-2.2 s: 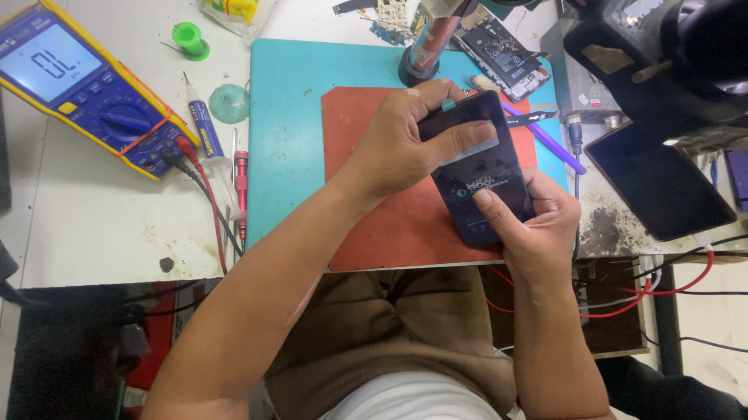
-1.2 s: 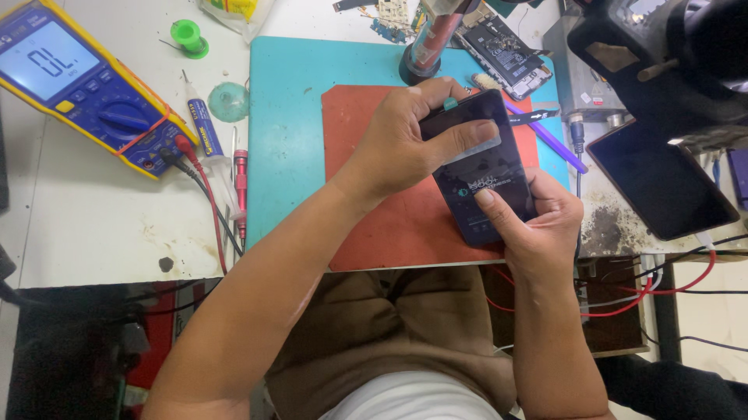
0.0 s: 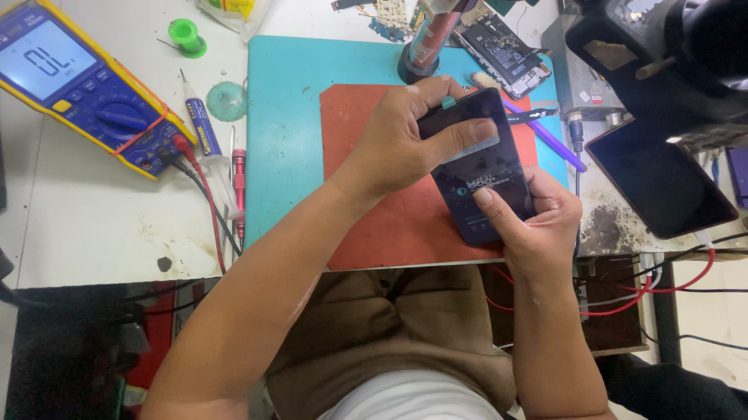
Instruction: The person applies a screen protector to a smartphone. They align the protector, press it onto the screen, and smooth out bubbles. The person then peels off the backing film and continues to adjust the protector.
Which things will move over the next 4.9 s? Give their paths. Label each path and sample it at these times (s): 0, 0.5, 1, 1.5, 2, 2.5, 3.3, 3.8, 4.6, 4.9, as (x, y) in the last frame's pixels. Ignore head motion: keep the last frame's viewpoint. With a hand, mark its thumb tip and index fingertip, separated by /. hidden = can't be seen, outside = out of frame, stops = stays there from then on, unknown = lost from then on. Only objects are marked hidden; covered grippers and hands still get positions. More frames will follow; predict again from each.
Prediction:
black smartphone: (478, 167) (478, 167) (478, 168) (477, 169) (481, 163) (480, 168) (480, 167) (483, 164) (500, 173) (514, 184)
clear NIVO screen film: (478, 167) (478, 167) (478, 168) (477, 169) (481, 163) (480, 168) (480, 167) (483, 164) (498, 168) (512, 179)
left hand: (491, 133)/(478, 123) (490, 133)/(477, 123) (491, 133)/(478, 123) (493, 133)/(481, 120) (491, 133)/(478, 123) (495, 133)/(484, 119) (494, 135)/(481, 123) (493, 132)/(484, 121) (473, 90)/(462, 122) (492, 99)/(507, 119)
right hand: (480, 192)/(490, 178) (481, 192)/(490, 177) (480, 192)/(489, 179) (481, 192)/(490, 179) (482, 191)/(490, 180) (481, 192)/(492, 174) (482, 193)/(492, 178) (485, 191)/(491, 174) (503, 195)/(506, 178) (508, 204)/(510, 189)

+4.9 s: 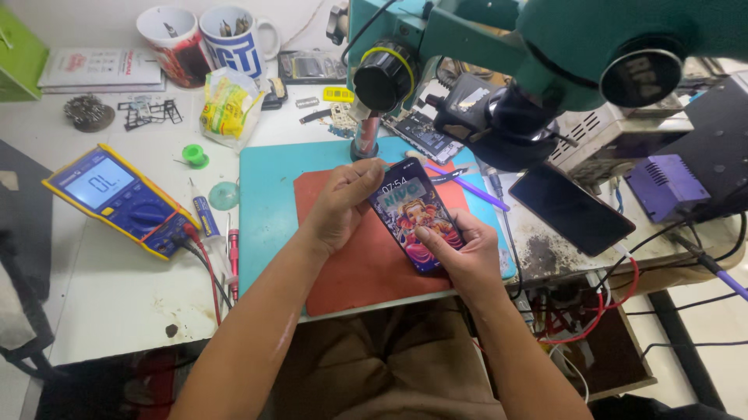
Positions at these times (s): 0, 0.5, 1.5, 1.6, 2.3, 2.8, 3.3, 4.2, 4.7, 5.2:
black smartphone: (417, 216) (432, 224) (377, 228) (375, 230) (384, 236) (379, 240) (372, 242) (372, 242) (372, 242) (383, 237)
clear NIVO screen film: (415, 212) (431, 220) (377, 223) (375, 225) (384, 233) (379, 237) (372, 239) (370, 239) (372, 239) (383, 234)
left hand: (374, 167)/(399, 177) (369, 197)/(413, 187) (322, 219)/(398, 203) (324, 219)/(398, 206) (337, 226)/(399, 222) (330, 220)/(411, 238) (325, 220)/(395, 226) (331, 215)/(398, 239) (331, 219)/(401, 235) (336, 219)/(411, 226)
right hand: (422, 231)/(424, 222) (440, 240)/(436, 218) (449, 263)/(456, 233) (450, 264)/(462, 238) (405, 258)/(406, 217) (440, 249)/(432, 235) (422, 241)/(411, 240) (416, 240)/(407, 244) (411, 241)/(405, 247) (437, 234)/(430, 232)

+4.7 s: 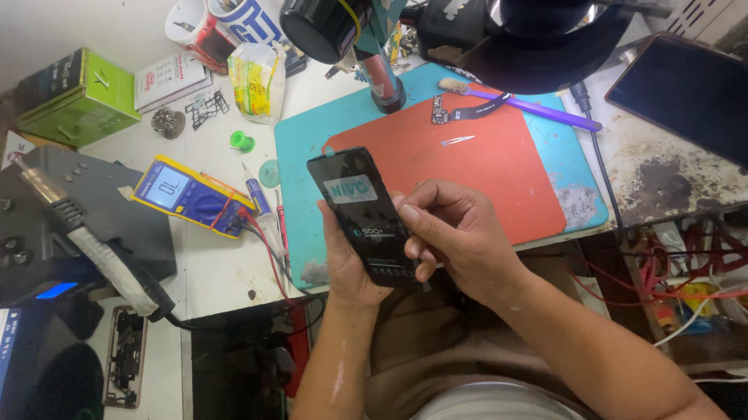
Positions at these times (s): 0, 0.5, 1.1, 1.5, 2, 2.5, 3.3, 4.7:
black smartphone: (366, 218) (369, 214) (346, 210) (365, 211) (378, 207) (380, 196) (429, 161) (427, 167)
clear NIVO screen film: (365, 215) (367, 210) (345, 206) (364, 207) (370, 201) (385, 222) (429, 191) (426, 204)
left hand: (315, 202)/(400, 202) (307, 207)/(405, 191) (287, 207)/(366, 181) (313, 196)/(389, 193) (327, 192)/(394, 197) (315, 189)/(405, 185) (375, 125)/(451, 145) (373, 141)/(450, 165)
right hand: (411, 210)/(407, 217) (440, 196)/(432, 194) (365, 212)/(357, 153) (368, 193)/(369, 141) (372, 181)/(375, 176) (403, 246)/(388, 254) (436, 220)/(426, 222) (417, 250)/(418, 239)

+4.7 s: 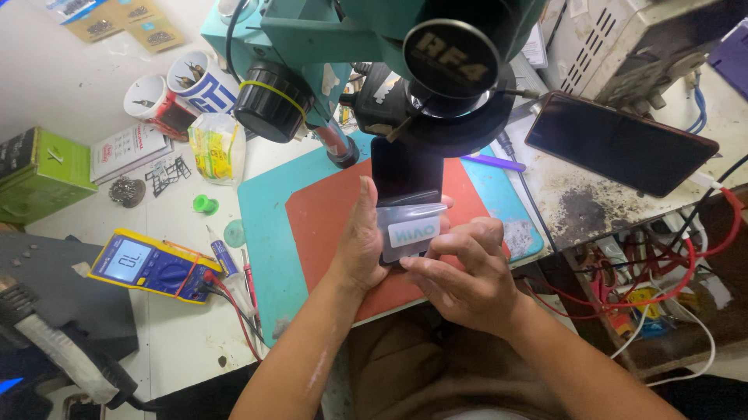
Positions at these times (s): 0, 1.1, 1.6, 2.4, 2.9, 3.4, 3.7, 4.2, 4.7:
black smartphone: (408, 196) (402, 206) (400, 211) (397, 211) (401, 208) (416, 203) (416, 194) (418, 195) (428, 194)
clear NIVO screen film: (411, 230) (396, 208) (395, 211) (392, 209) (399, 207) (421, 208) (420, 225) (418, 234) (424, 232)
left hand: (356, 179)/(429, 192) (351, 180)/(421, 193) (352, 181)/(423, 189) (355, 176)/(423, 200) (355, 173)/(423, 191) (368, 176)/(441, 187) (365, 175)/(440, 194) (367, 173)/(445, 188) (380, 176)/(434, 180)
right hand: (409, 273)/(409, 263) (452, 202)/(445, 206) (452, 202)/(439, 200) (443, 204)/(435, 214) (447, 201)/(438, 206) (447, 195)/(460, 183) (443, 236)/(447, 236) (431, 251)/(439, 250) (434, 247)/(449, 245)

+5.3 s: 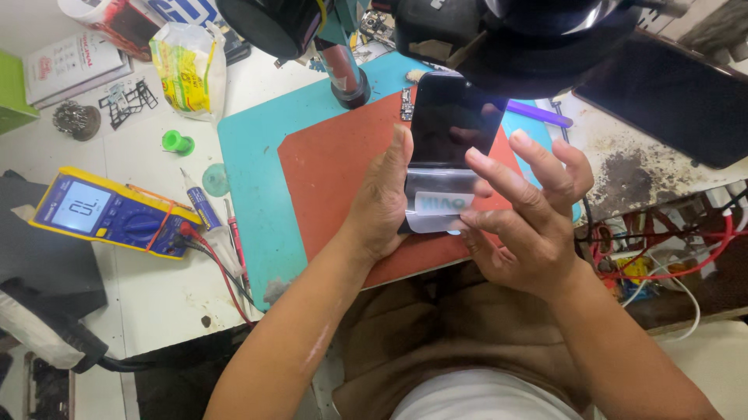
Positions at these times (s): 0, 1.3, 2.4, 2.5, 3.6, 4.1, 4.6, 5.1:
black smartphone: (449, 154) (445, 156) (440, 154) (439, 151) (431, 152) stops
clear NIVO screen film: (441, 202) (445, 206) (443, 170) (444, 161) (433, 146) stops
left hand: (393, 127)/(463, 139) (389, 124)/(465, 136) (385, 125)/(472, 144) (384, 123)/(472, 139) (359, 131)/(463, 132) stops
right hand: (456, 219)/(475, 221) (461, 224)/(476, 225) (472, 215)/(519, 166) (473, 212)/(536, 155) (480, 205)/(481, 195) (467, 201)/(461, 186) (488, 180)/(483, 170) (442, 205)/(457, 163)

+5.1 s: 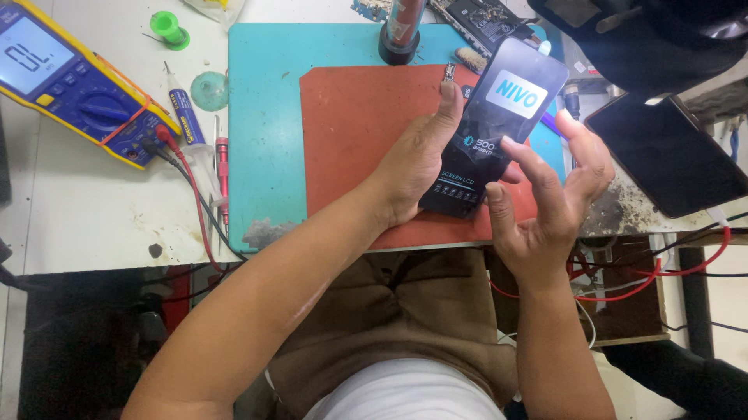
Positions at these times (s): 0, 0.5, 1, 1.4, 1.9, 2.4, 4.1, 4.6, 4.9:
black smartphone: (492, 129) (495, 131) (497, 134) (497, 132) (501, 133) (470, 142) (433, 149) (439, 161) (442, 156)
clear NIVO screen film: (496, 124) (499, 125) (501, 127) (501, 126) (504, 127) (474, 134) (432, 143) (438, 157) (442, 151)
left hand: (440, 82)/(513, 130) (445, 81)/(515, 134) (447, 87)/(512, 131) (449, 86)/(515, 138) (452, 83)/(517, 139) (433, 90)/(511, 137) (361, 144)/(452, 140) (358, 151)/(465, 134) (428, 162)/(465, 145)
right hand: (484, 183)/(504, 148) (474, 189)/(498, 145) (476, 186)/(506, 138) (476, 184)/(500, 150) (472, 186)/(497, 143) (501, 186)/(536, 146) (500, 175)/(532, 134) (521, 177)/(550, 136) (518, 196)/(524, 175)

